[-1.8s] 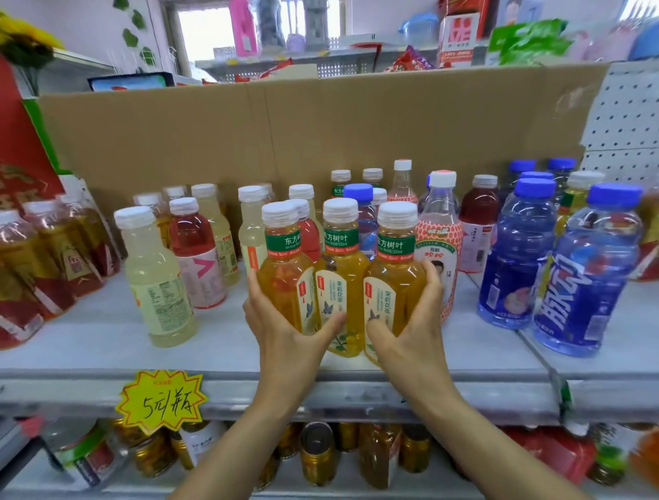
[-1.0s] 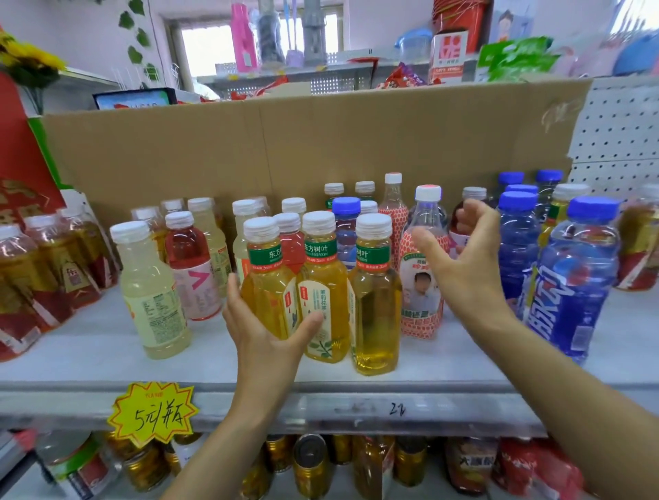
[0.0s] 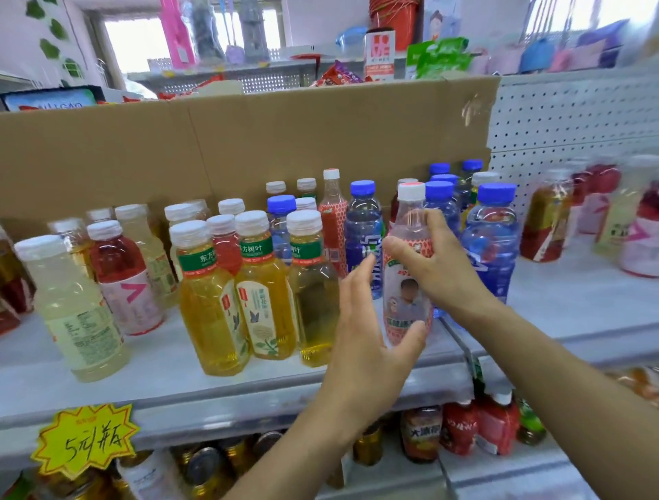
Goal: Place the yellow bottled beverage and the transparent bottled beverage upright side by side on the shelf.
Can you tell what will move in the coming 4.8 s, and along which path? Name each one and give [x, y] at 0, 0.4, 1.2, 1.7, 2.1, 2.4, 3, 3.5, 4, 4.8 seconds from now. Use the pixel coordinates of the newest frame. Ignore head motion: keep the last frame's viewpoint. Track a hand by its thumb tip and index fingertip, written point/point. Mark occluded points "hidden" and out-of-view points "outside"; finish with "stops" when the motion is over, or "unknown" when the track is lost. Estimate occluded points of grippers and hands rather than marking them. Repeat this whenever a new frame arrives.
red-patterned lychee soda bottle: [410, 268] [424, 266] [482, 98] [410, 101] [407, 103] [398, 98] [468, 90] [618, 203] outside outside
red-patterned lychee soda bottle: [334, 222] [334, 222] [334, 222] [338, 217] [341, 175] [338, 104] [410, 96] [583, 246] outside outside
left hand: [429, 317]/[376, 244] [395, 278]/[397, 255] [339, 136]/[337, 131] [344, 186]/[331, 187] [339, 141]/[327, 140] [330, 34]/[318, 38] outside [499, 24]/[492, 78] outside outside
right hand: [384, 237]/[402, 216] [395, 272]/[414, 230] [446, 71]/[449, 55] [380, 80]/[393, 65] [379, 83]/[391, 67] [370, 71]/[387, 57] [439, 15]/[436, 18] [598, 128]/[566, 107] outside outside

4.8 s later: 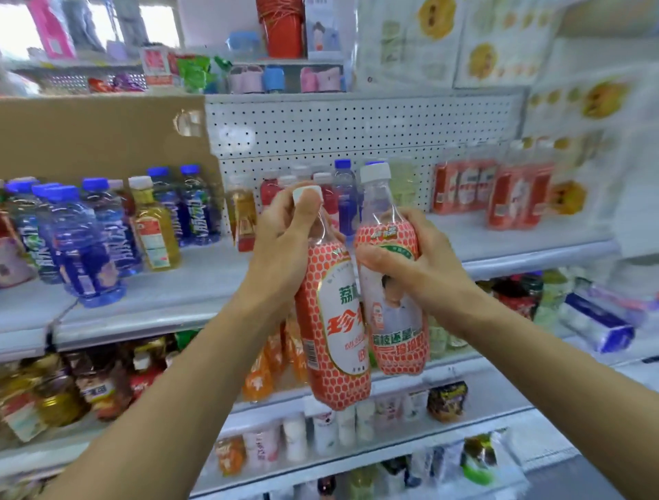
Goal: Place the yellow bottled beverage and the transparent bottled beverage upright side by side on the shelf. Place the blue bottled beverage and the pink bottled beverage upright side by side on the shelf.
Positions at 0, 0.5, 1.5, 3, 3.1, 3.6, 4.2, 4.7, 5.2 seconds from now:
red-patterned lychee soda bottle: [391, 276] [517, 221] [535, 192] hidden hidden [505, 196] hidden hidden hidden
red-patterned lychee soda bottle: [332, 307] [475, 220] [503, 185] [478, 191] [478, 191] [478, 191] [478, 191] hidden hidden
blue sports drink bottle: [372, 204] [372, 204] [372, 204] [382, 206] [391, 204] [410, 202] [417, 202] [394, 199] [279, 228]
blue sports drink bottle: [346, 196] [346, 196] [346, 196] [346, 196] [346, 196] [354, 202] [382, 209] [360, 211] [216, 258]
left hand: [320, 182]/[328, 197] [462, 145]/[464, 149] [514, 194]/[478, 178] [379, 217]/[356, 201] [376, 212]/[346, 198] [373, 205]/[343, 205] [401, 213]/[378, 205] [384, 214]/[356, 213] [247, 261]/[223, 253]
right hand: [357, 248]/[374, 221] [502, 200]/[513, 183] [518, 189]/[545, 164] [370, 216]/[381, 194] [379, 214]/[391, 193] [396, 213]/[406, 193] [405, 213]/[409, 191] [384, 213]/[382, 193] [264, 243]/[269, 219]

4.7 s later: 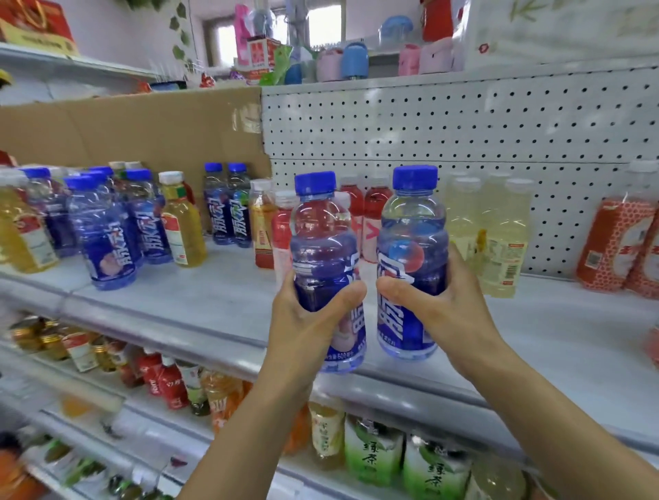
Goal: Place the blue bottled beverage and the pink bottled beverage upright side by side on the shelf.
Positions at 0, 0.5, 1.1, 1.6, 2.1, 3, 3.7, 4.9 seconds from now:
blue sports drink bottle: [412, 263] [194, 272] [185, 246] [220, 233] [214, 214] [194, 205] stops
blue sports drink bottle: [326, 273] [91, 295] [63, 248] [143, 238] [146, 236] [188, 224] [125, 197] [125, 197]
yellow tea bottle with green neck label: [182, 221] [182, 221] [182, 221] [182, 221] [182, 221] [224, 236] [230, 236] [104, 231]
blue sports drink bottle: [103, 232] [103, 232] [103, 232] [103, 232] [103, 232] [103, 232] [100, 231] [158, 228]
left hand: [363, 291]/[341, 269] [103, 313]/[123, 286] [75, 262]/[83, 248] [159, 248]/[153, 235] [159, 253]/[145, 233] [200, 239]/[182, 223] [111, 246]/[65, 212] [100, 249]/[97, 225]
right hand: [380, 285]/[404, 245] [144, 291]/[196, 253] [146, 253]/[188, 231] [194, 248]/[222, 229] [210, 208]/[224, 187] [208, 192]/[219, 186] [209, 209]/[226, 196] [77, 188]/[95, 189]

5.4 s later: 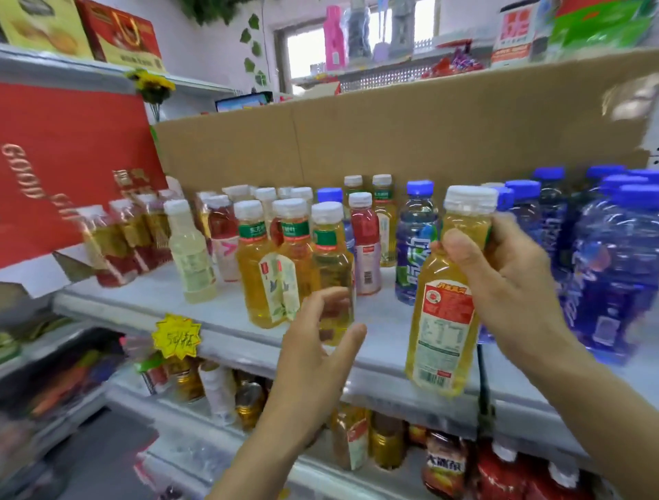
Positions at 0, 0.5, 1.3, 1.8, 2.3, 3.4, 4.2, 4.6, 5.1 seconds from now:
yellow tea bottle with green neck label: [450, 294] [381, 277] stops
blue sports drink bottle: [616, 276] [616, 276] [623, 275] outside outside stops
blue sports drink bottle: [498, 242] [498, 242] [497, 263] [589, 261] [623, 251] stops
pink vitamin water bottle: [485, 220] [485, 220] [485, 220] [485, 220] [485, 220] [520, 273] outside outside outside
left hand: [362, 320]/[355, 291] [345, 302]/[313, 238] [542, 290]/[490, 243] [635, 277]/[554, 230] [543, 207]/[516, 199] [548, 203]/[529, 205] outside outside outside
right hand: [449, 234]/[444, 228] [363, 237]/[375, 217] [590, 286]/outside [640, 299]/outside outside outside outside outside outside

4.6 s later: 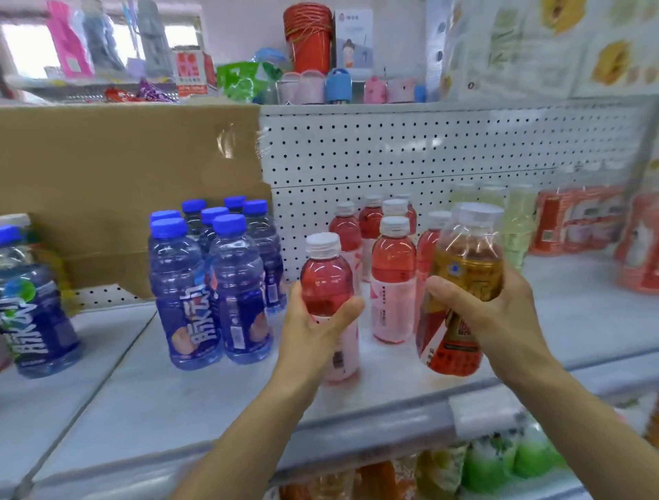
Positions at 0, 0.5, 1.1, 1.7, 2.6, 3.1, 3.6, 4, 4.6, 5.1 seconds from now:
pink vitamin water bottle: [329, 307] [372, 274] [396, 283] hidden hidden hidden hidden hidden hidden hidden
gold and red energy drink bottle: [460, 291] [494, 286] [441, 306] outside outside outside outside outside outside outside
left hand: [368, 301]/[332, 272] [411, 297]/[343, 255] [403, 329]/[351, 293] outside outside outside outside outside outside outside
right hand: [432, 285]/[448, 250] [472, 282]/[478, 248] [419, 317]/[424, 263] outside unknown

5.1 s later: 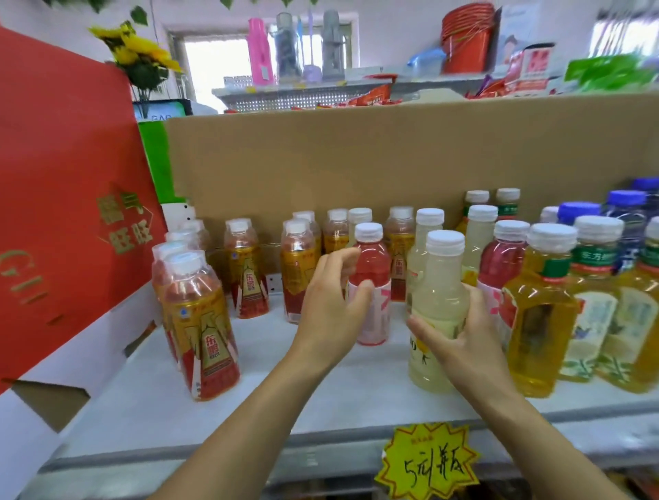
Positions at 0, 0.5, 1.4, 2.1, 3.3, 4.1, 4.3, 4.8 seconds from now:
pale yellow lemon drink bottle: [438, 312] [460, 319] [549, 341] outside outside outside outside outside
pale yellow lemon drink bottle: [423, 253] [424, 264] [439, 290] outside outside outside outside outside
left hand: [370, 278]/[364, 247] [450, 217]/[434, 228] [443, 189]/[450, 211] outside outside outside outside outside
right hand: [405, 317]/[440, 282] [423, 329]/[462, 278] [509, 329]/[544, 299] outside outside outside outside outside

